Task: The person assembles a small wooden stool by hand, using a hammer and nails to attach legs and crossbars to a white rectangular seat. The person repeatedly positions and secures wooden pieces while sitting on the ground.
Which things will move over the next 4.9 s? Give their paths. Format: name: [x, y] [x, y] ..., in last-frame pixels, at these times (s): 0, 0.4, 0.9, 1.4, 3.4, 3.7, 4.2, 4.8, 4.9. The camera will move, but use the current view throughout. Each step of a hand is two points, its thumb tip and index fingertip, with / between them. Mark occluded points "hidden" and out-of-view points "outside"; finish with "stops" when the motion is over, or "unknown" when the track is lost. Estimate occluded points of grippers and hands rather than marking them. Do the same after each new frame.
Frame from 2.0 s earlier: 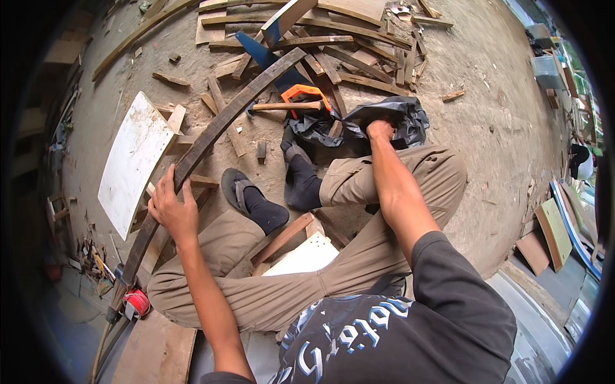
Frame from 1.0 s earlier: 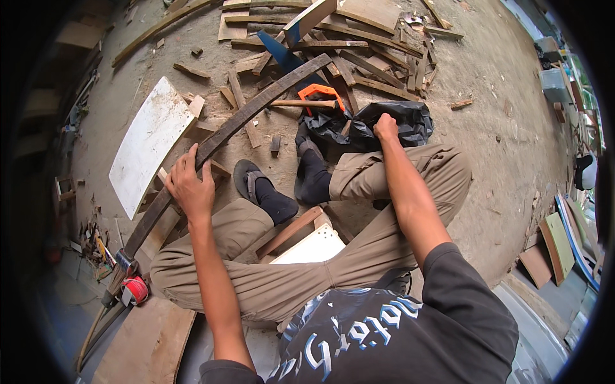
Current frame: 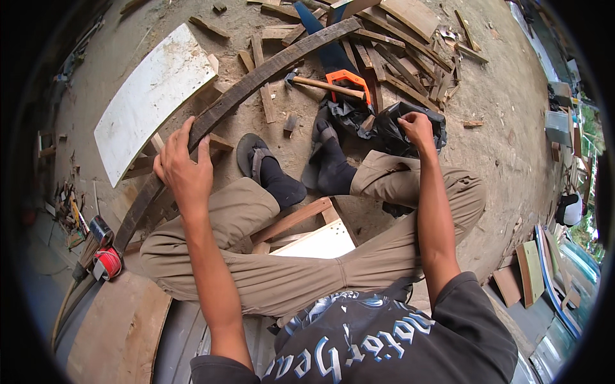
wooden frame with long dark beam: [223, 106] [228, 103] [225, 106] [222, 105] [204, 122] [208, 124] [203, 125] [191, 143] [187, 149]
claw hammer with wooden handle: [322, 85] [322, 85] [322, 85] [322, 85] [324, 85] [325, 85] [316, 88] [241, 185] [225, 196]
left hand: [204, 139]/[191, 118] [205, 138]/[193, 116] [205, 140]/[192, 118] [202, 139]/[188, 119] [193, 155]/[179, 136] [194, 161]/[178, 143] [196, 155]/[176, 141] [184, 160]/[176, 147] [184, 162]/[178, 146]
right hand: [397, 119]/[402, 121] [374, 119]/[368, 119] [361, 143]/[361, 142] [352, 147]/[354, 147] [317, 95]/[313, 78] [315, 87]/[310, 67] [313, 92]/[311, 69] [233, 186]/[227, 143] [214, 184]/[203, 154]

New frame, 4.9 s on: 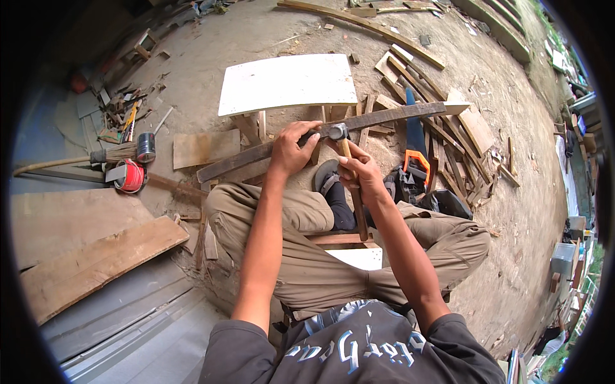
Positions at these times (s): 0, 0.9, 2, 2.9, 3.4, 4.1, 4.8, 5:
claw hammer with wooden handle: [349, 168] [364, 165] [357, 142] [358, 143] [359, 142] [366, 172] [370, 155] [371, 152]
left hand: [317, 136]/[319, 124] [310, 126]/[309, 125] [304, 125]/[300, 122] [308, 126]/[304, 125] [308, 127]/[307, 123] [312, 126]/[309, 123] [307, 120]/[305, 119] [305, 124]/[303, 123]
right hand: [341, 159]/[336, 140] [356, 136]/[362, 148] [356, 114]/[358, 124] [356, 113]/[358, 124] [359, 112]/[359, 122] [359, 153]/[358, 153] [361, 152]/[368, 137] [358, 148]/[366, 149]

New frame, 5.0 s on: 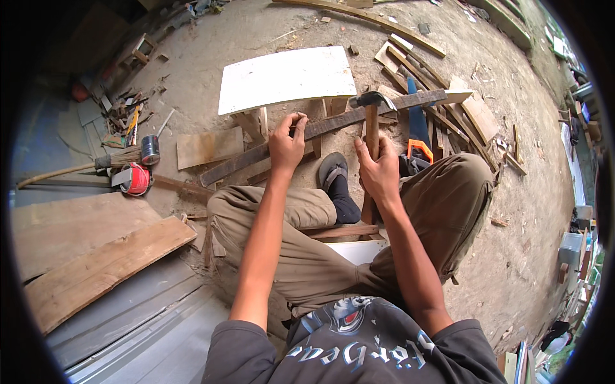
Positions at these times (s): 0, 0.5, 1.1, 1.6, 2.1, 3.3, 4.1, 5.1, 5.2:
wooden frame with long dark beam: [325, 126] [328, 155] [328, 150] [332, 134] [332, 123] [321, 118] stops
claw hammer with wooden handle: [371, 144] [387, 155] [386, 153] [379, 138] [376, 127] [336, 110] [330, 110] [348, 114] [344, 122]
small metal nail: [302, 115] [305, 149] [310, 147] [313, 131] [308, 118] [309, 107] stops
left hand: [304, 118]/[302, 117] [308, 152]/[307, 150] [315, 153]/[312, 147] [310, 140]/[309, 133] [308, 124]/[307, 120] [311, 113]/[308, 110] [311, 112]/[309, 109] [316, 129]/[307, 111] [317, 131]/[304, 114]
right hand: [358, 141]/[366, 141] [375, 138]/[387, 147] [373, 140]/[384, 145] [365, 124]/[378, 132] [361, 114]/[372, 122] [345, 133]/[346, 110] [341, 130]/[341, 109] [349, 143]/[353, 119] [347, 145]/[351, 123]

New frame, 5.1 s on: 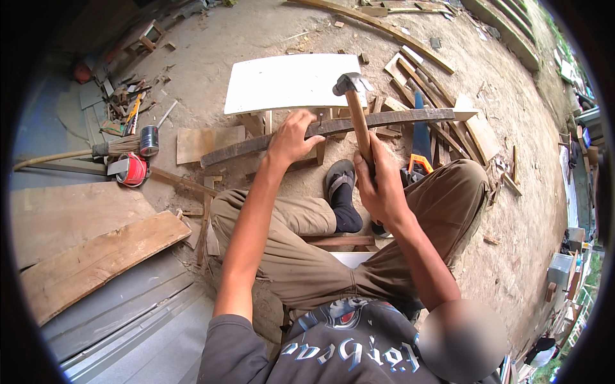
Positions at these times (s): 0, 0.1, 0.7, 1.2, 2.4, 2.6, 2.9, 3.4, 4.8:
claw hammer with wooden handle: [361, 130] [356, 136] [344, 125] [352, 127] [364, 119] [353, 148] [342, 144] [350, 145] [342, 148]
left hand: [323, 139]/[315, 119] [323, 141]/[311, 121] [331, 136]/[311, 125] [333, 138]/[308, 128] [329, 144]/[306, 131] [332, 150]/[308, 141] [333, 145]/[310, 134] [332, 147]/[308, 134] [318, 145]/[302, 135]
right hand: [360, 158]/[365, 135] [357, 160]/[363, 138] [350, 150]/[350, 136] [353, 154]/[354, 140] [354, 158]/[362, 127] [356, 166]/[357, 159] [347, 166]/[350, 154] [351, 171]/[355, 164] [347, 172]/[349, 177]

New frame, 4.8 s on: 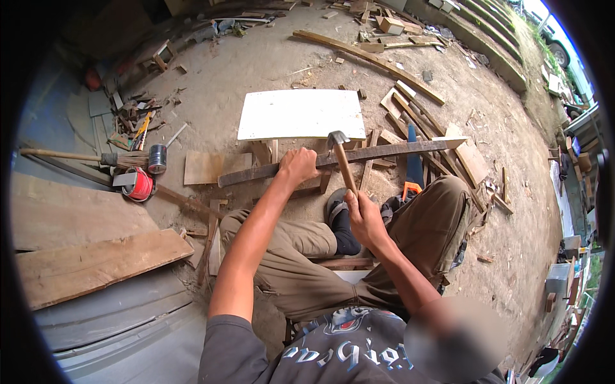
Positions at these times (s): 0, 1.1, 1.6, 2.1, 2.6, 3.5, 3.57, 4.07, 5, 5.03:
claw hammer with wooden handle: [346, 173] [372, 152] [350, 166] [358, 170] [387, 144] [348, 183] [349, 183] [377, 135] [347, 174] [347, 175]
right hand: [350, 193]/[351, 199] [361, 182]/[356, 186] [356, 185]/[359, 201] [362, 190]/[360, 205] [367, 175]/[360, 183] [354, 202]/[356, 214] [356, 201]/[356, 215] [369, 171]/[359, 181] [353, 193]/[356, 206] [354, 194]/[356, 208]

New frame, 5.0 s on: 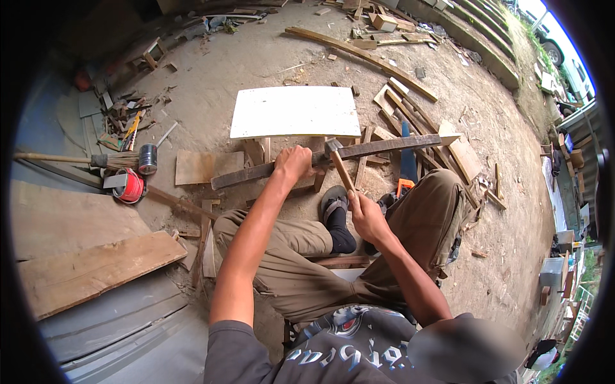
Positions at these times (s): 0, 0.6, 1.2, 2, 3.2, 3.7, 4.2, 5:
wooden frame with long dark beam: [320, 157] [324, 158] [278, 106] [293, 108] [299, 125] [291, 119] [291, 115] [272, 163]
claw hammer with wooden handle: [343, 175] [362, 148] [435, 170] [422, 105] [419, 131] [419, 125] [427, 123] [366, 145]
left hand: [315, 170]/[301, 162] [319, 175]/[300, 163] [269, 130]/[253, 128] [264, 134]/[255, 144] [259, 147]/[256, 157] [250, 143]/[247, 155] [257, 137]/[252, 149] [242, 166]/[238, 160]
right hand: [351, 194]/[352, 209] [354, 182]/[348, 191] [399, 188]/[397, 191] [410, 120]/[410, 118] [400, 148]/[409, 144] [399, 144]/[406, 139] [405, 138]/[413, 134] [353, 164]/[359, 157]

